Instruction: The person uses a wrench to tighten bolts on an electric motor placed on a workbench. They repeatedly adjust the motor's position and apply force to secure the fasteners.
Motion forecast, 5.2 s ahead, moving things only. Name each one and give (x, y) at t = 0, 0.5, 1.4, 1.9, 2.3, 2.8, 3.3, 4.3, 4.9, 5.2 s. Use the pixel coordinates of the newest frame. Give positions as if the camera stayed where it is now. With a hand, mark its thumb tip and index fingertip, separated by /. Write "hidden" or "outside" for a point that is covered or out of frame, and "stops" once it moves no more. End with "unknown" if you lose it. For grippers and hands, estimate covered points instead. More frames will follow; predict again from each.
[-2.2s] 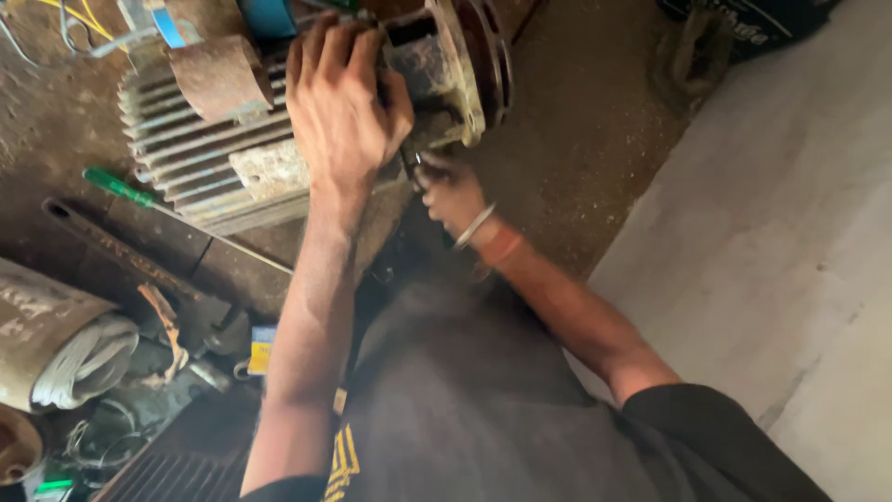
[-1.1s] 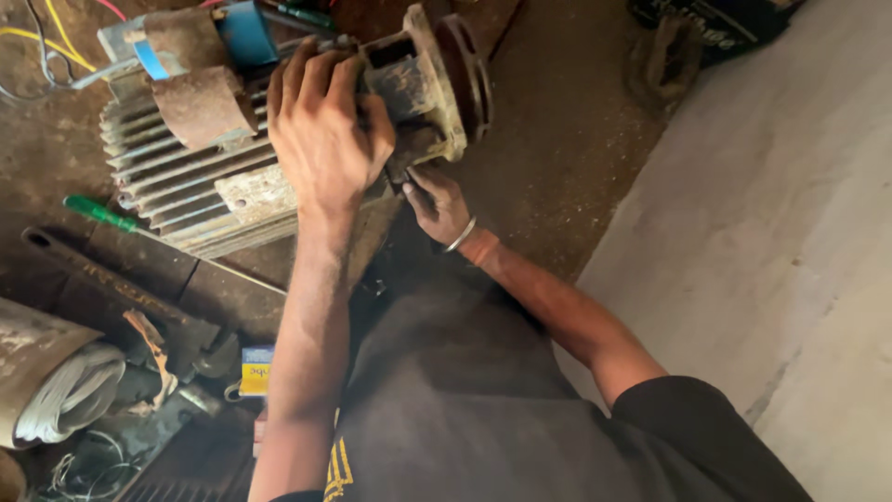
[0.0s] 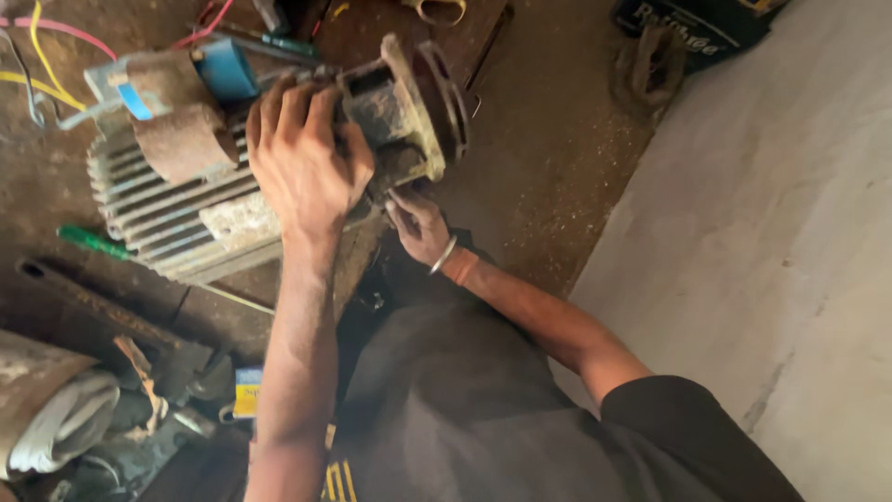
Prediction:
silver open-end wrench: (403, 212) (410, 209) (412, 202) (406, 209) (402, 208) (413, 202) (410, 215) (397, 210) (412, 210) (395, 236)
finned electric motor: (268, 165) (283, 160) (279, 157) (289, 148) (290, 150) (289, 143) (293, 139) (302, 141) (305, 145) (319, 143)
left hand: (342, 128)/(334, 86) (338, 124)/(329, 85) (337, 127)/(324, 85) (342, 127)/(330, 87) (337, 129)/(326, 92) (319, 129)/(317, 104) (328, 137)/(318, 110) (325, 138)/(315, 123) (307, 147)/(304, 135) (331, 285)/(337, 278)
right hand: (390, 202)/(387, 186) (399, 199)/(392, 192) (404, 203)/(397, 184) (392, 205)/(392, 191) (388, 200)/(387, 196) (402, 196)/(395, 176) (409, 197)/(400, 180) (385, 201)/(385, 196) (404, 190)/(398, 185) (390, 204)/(388, 191)

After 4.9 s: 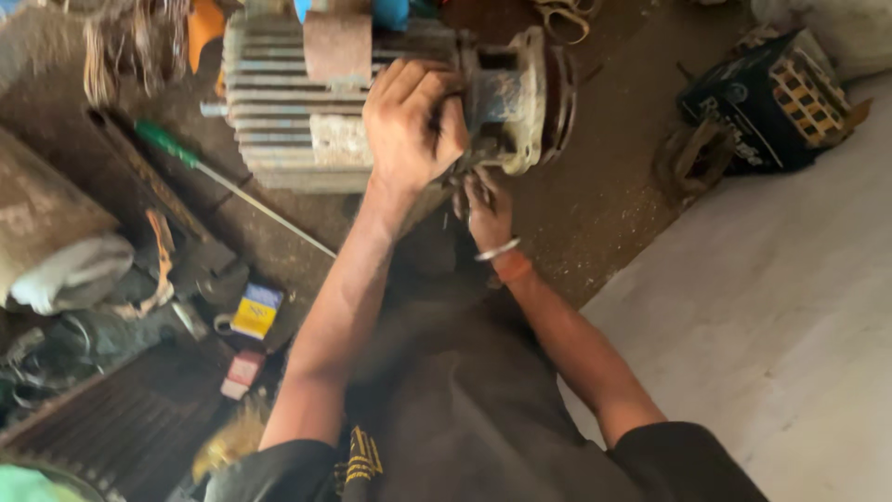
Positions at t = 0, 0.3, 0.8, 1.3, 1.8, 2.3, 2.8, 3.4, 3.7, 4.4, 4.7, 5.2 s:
silver open-end wrench: (466, 198) (440, 216) (442, 211) (450, 198) (446, 178) (456, 173) (428, 194) (432, 200) (428, 186) (421, 201) (425, 201) (430, 180)
red plastic tool case: hidden hidden hidden hidden hidden hidden outside (285, 305) (227, 201) (222, 224) stops
finned electric motor: (390, 100) (382, 117) stops
left hand: (451, 98)/(457, 87) (386, 235)/(395, 231) (472, 461)/(466, 483) (472, 475)/outside (477, 462)/(469, 473) outside outside (253, 294)/(262, 280) (221, 179)/(207, 190) (387, 376)/(387, 370) (446, 458)/(442, 456) (460, 477)/(461, 479)
right hand: (467, 178)/(462, 171) (449, 184)/(450, 173) (433, 197)/(440, 170) (440, 188)/(443, 158) (436, 170)/(441, 136) (444, 159)/(446, 127) (417, 184)/(420, 154) (421, 186)/(429, 160) (424, 183)/(434, 156) (416, 182)/(421, 160) (413, 182)/(418, 157) (422, 170)/(428, 147)

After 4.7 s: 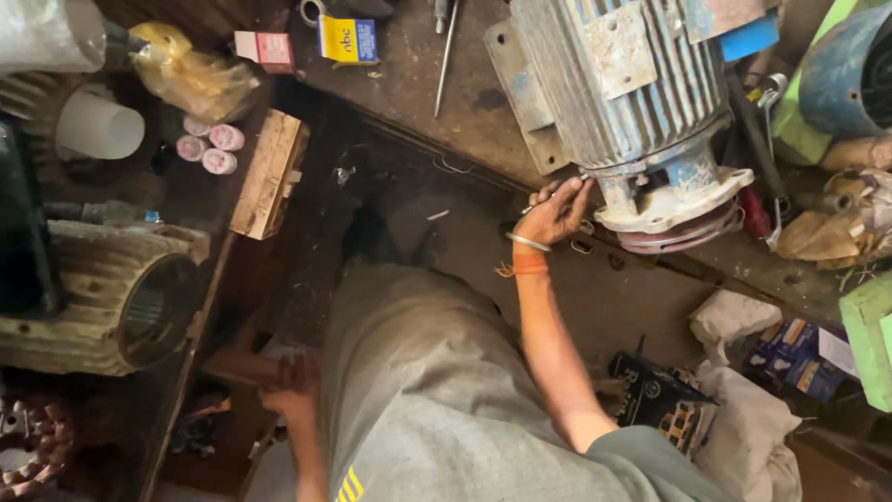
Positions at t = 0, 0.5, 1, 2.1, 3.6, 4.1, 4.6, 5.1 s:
silver open-end wrench: (552, 197) (580, 194) (542, 239) hidden (573, 247) (532, 142) (526, 153) (541, 135)
finned electric motor: (638, 91) (638, 91) (638, 91) (638, 91) (638, 91) (638, 91) outside outside
wooden drawer: (230, 411) (234, 389) hidden hidden hidden hidden hidden hidden
left hand: (290, 354)/(283, 347) (286, 381)/(283, 383) (306, 329)/(300, 334) (418, 230)/(408, 218) (530, 154)/(529, 157) outside (753, 4)/outside (760, 11)/outside
right hand: (574, 179)/(590, 168) (595, 185)/(609, 176) (580, 218)/(581, 211) (844, 455)/(830, 464) (572, 237)/(566, 236) (553, 125)/(566, 120) (553, 137)/(558, 134) (552, 121)/(578, 113)

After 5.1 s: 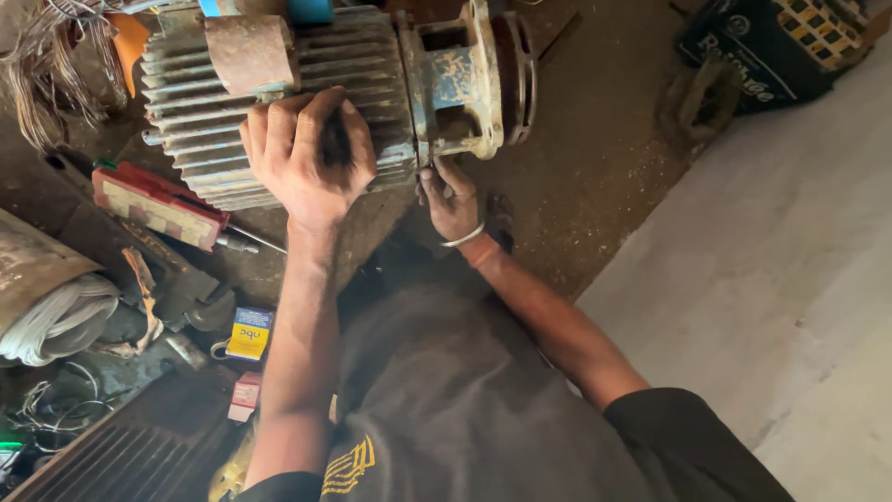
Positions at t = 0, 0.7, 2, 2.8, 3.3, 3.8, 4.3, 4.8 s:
silver open-end wrench: (432, 185) (444, 200) (437, 208) (441, 203) (441, 189) (439, 191) (437, 193) (433, 187)
left hand: (345, 101)/(337, 86) (347, 101)/(333, 88) (350, 104)/(338, 89) (356, 109)/(346, 95) (367, 113)/(359, 100) (363, 114)/(356, 103) (361, 114)/(353, 102) (361, 106)/(353, 95)
right hand: (424, 173)/(423, 150) (427, 177)/(423, 164) (444, 183)/(432, 169) (435, 185)/(426, 176) (428, 183)/(426, 168) (427, 178)/(432, 163) (424, 181)/(430, 166) (424, 176)/(421, 169)

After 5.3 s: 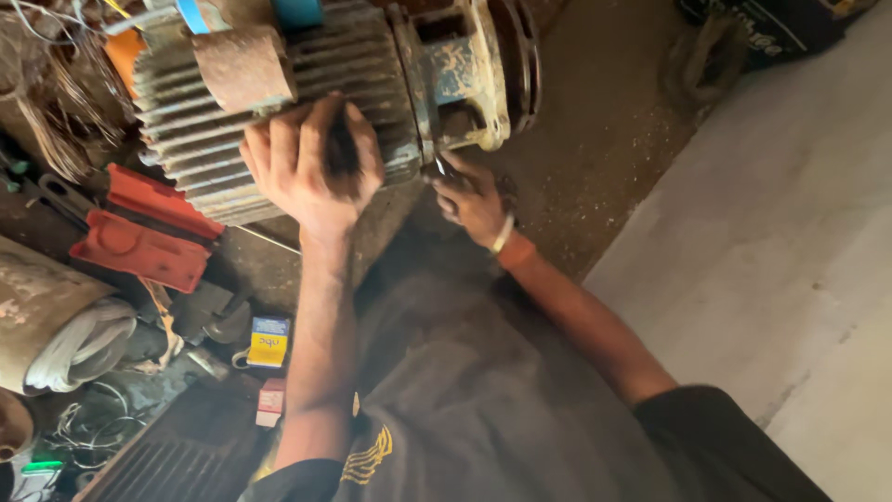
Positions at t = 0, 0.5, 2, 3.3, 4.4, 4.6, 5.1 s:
right hand: (438, 184)/(436, 151) (432, 169)/(436, 150) (436, 171)/(435, 140) (430, 159)/(429, 147) (430, 164)/(429, 152) (429, 169)/(425, 152) (433, 174)/(430, 147)

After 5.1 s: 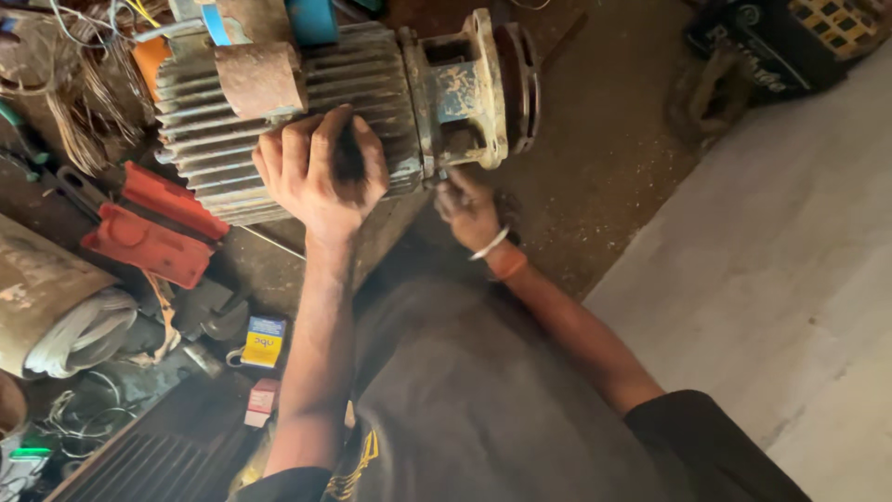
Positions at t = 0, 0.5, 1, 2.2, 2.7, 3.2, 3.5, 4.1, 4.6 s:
silver open-end wrench: (449, 188) (443, 190) (439, 177) (455, 195) (448, 200) (515, 225) (636, 131) (424, 14) hidden
finned electric motor: (340, 109) (337, 109) (329, 97) (340, 112) (335, 105) (328, 100) (326, 139) (337, 143) (334, 156)
left hand: (357, 119)/(347, 105) (354, 118)/(344, 104) (437, 136)/(345, 80) (446, 163)/(357, 94) (438, 168)/(362, 109) (440, 156)/(398, 114) (437, 84)/outside (427, 83)/(378, 19) (426, 90)/(385, 32)
right hand: (438, 188)/(437, 162) (431, 175)/(433, 164) (431, 167)/(434, 160) (444, 184)/(440, 183) (458, 177)/(438, 191) (513, 225)/(518, 203) (633, 125)/(649, 127) (414, 12)/outside outside

